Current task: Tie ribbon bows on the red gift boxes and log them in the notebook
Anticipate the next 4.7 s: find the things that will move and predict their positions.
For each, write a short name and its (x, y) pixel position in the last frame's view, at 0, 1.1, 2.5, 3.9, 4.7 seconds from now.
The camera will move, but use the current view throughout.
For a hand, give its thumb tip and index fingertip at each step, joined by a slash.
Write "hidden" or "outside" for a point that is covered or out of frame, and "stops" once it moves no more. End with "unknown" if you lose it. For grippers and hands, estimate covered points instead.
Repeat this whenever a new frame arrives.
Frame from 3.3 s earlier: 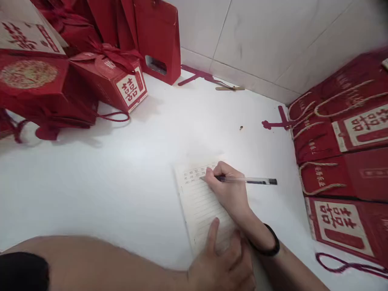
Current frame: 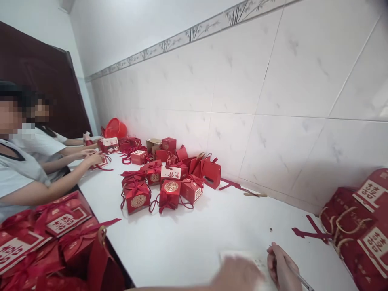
clear pen with black cap: (295, 275) (302, 284) outside stops
red gift box with round gold emblem and ribbon: (170, 196) (182, 241) (186, 271) (184, 269) (170, 286)
right hand: (268, 241)/(268, 253) (282, 252)/(285, 250) (201, 247)/(209, 265) (270, 253)/(275, 276) (185, 180)/(196, 193)

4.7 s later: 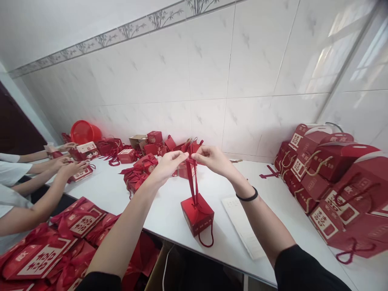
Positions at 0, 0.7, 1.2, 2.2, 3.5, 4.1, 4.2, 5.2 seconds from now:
red gift box with round gold emblem and ribbon: (198, 215) (198, 211) (202, 224) (202, 225) (200, 223) (198, 225) stops
left hand: (189, 153)/(187, 160) (187, 200)/(187, 198) (192, 219)/(187, 229) (192, 217)/(186, 228) (189, 217)/(185, 228) (188, 213)/(191, 216) (187, 212)/(192, 212) (196, 207)/(199, 210)
right hand: (192, 153)/(200, 161) (209, 194)/(212, 197) (208, 214)/(217, 215) (212, 218)/(219, 226) (200, 213)/(198, 215) (200, 214)/(199, 207) stops

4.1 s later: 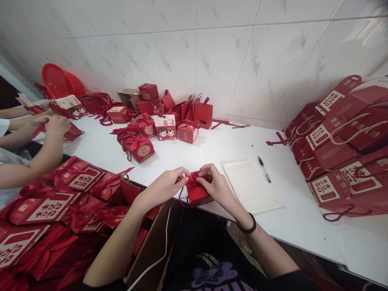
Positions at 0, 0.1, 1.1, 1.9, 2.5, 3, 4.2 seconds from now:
left hand: (187, 178)/(190, 180) (186, 178)/(191, 177) (196, 173)/(199, 175) (195, 185)/(197, 183) (195, 179)/(198, 184) (193, 178)/(198, 184) (188, 179)/(192, 183)
right hand: (199, 179)/(199, 172) (199, 179)/(199, 171) (200, 181)/(198, 171) (200, 180)/(201, 173) (202, 177)/(202, 178) (205, 178)/(202, 181) (208, 180)/(203, 183)

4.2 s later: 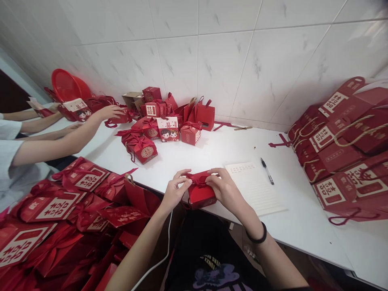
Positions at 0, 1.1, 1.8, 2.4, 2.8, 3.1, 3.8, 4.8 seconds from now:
left hand: (191, 180)/(194, 183) (192, 183)/(190, 192) (192, 184)/(188, 193) (192, 187)/(189, 194) (191, 188)/(188, 192) (190, 187)/(186, 191) (198, 183)/(199, 183) (199, 184)/(200, 185)
right hand: (211, 181)/(206, 184) (208, 180)/(213, 188) (213, 178)/(217, 188) (212, 179)/(218, 189) (214, 179)/(219, 189) (215, 178)/(220, 189) (213, 166)/(215, 173) (190, 176)/(187, 178)

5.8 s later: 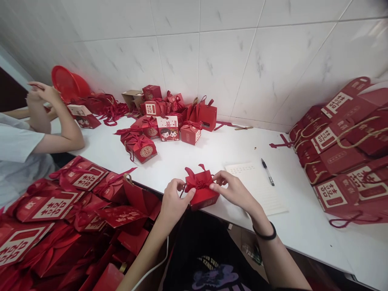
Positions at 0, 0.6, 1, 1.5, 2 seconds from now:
left hand: (191, 188)/(185, 186) (190, 186)/(186, 195) (188, 185)/(185, 195) (188, 189)/(188, 186) (204, 204)/(192, 174)
right hand: (211, 182)/(214, 183) (211, 180)/(220, 190) (213, 181)/(219, 190) (220, 182)/(223, 192) (212, 204)/(213, 172)

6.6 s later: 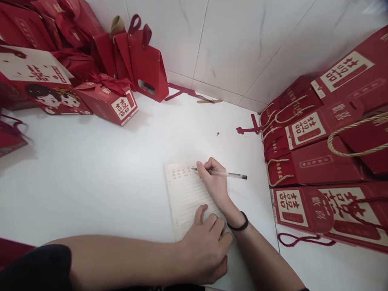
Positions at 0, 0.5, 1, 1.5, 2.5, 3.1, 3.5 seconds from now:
clear pen with black cap: (221, 173) (219, 173) (222, 173) (222, 172) (229, 168) (223, 167) (221, 167)
red gift box with white double-happiness label: (109, 100) (109, 100) (109, 100) (109, 100) (109, 100) (106, 107) (115, 106)
left hand: (227, 255)/(224, 239) (226, 251)/(226, 240) (227, 248)/(225, 241) (225, 245)/(224, 241) (173, 185)/(178, 176) (118, 111)/(73, 88) (117, 110)/(87, 89)
right hand: (199, 163)/(209, 174) (199, 167)/(210, 176) (200, 167)/(211, 176) (201, 167)/(212, 175) (215, 151)/(208, 159) (207, 154)/(204, 162) (210, 152)/(204, 162)

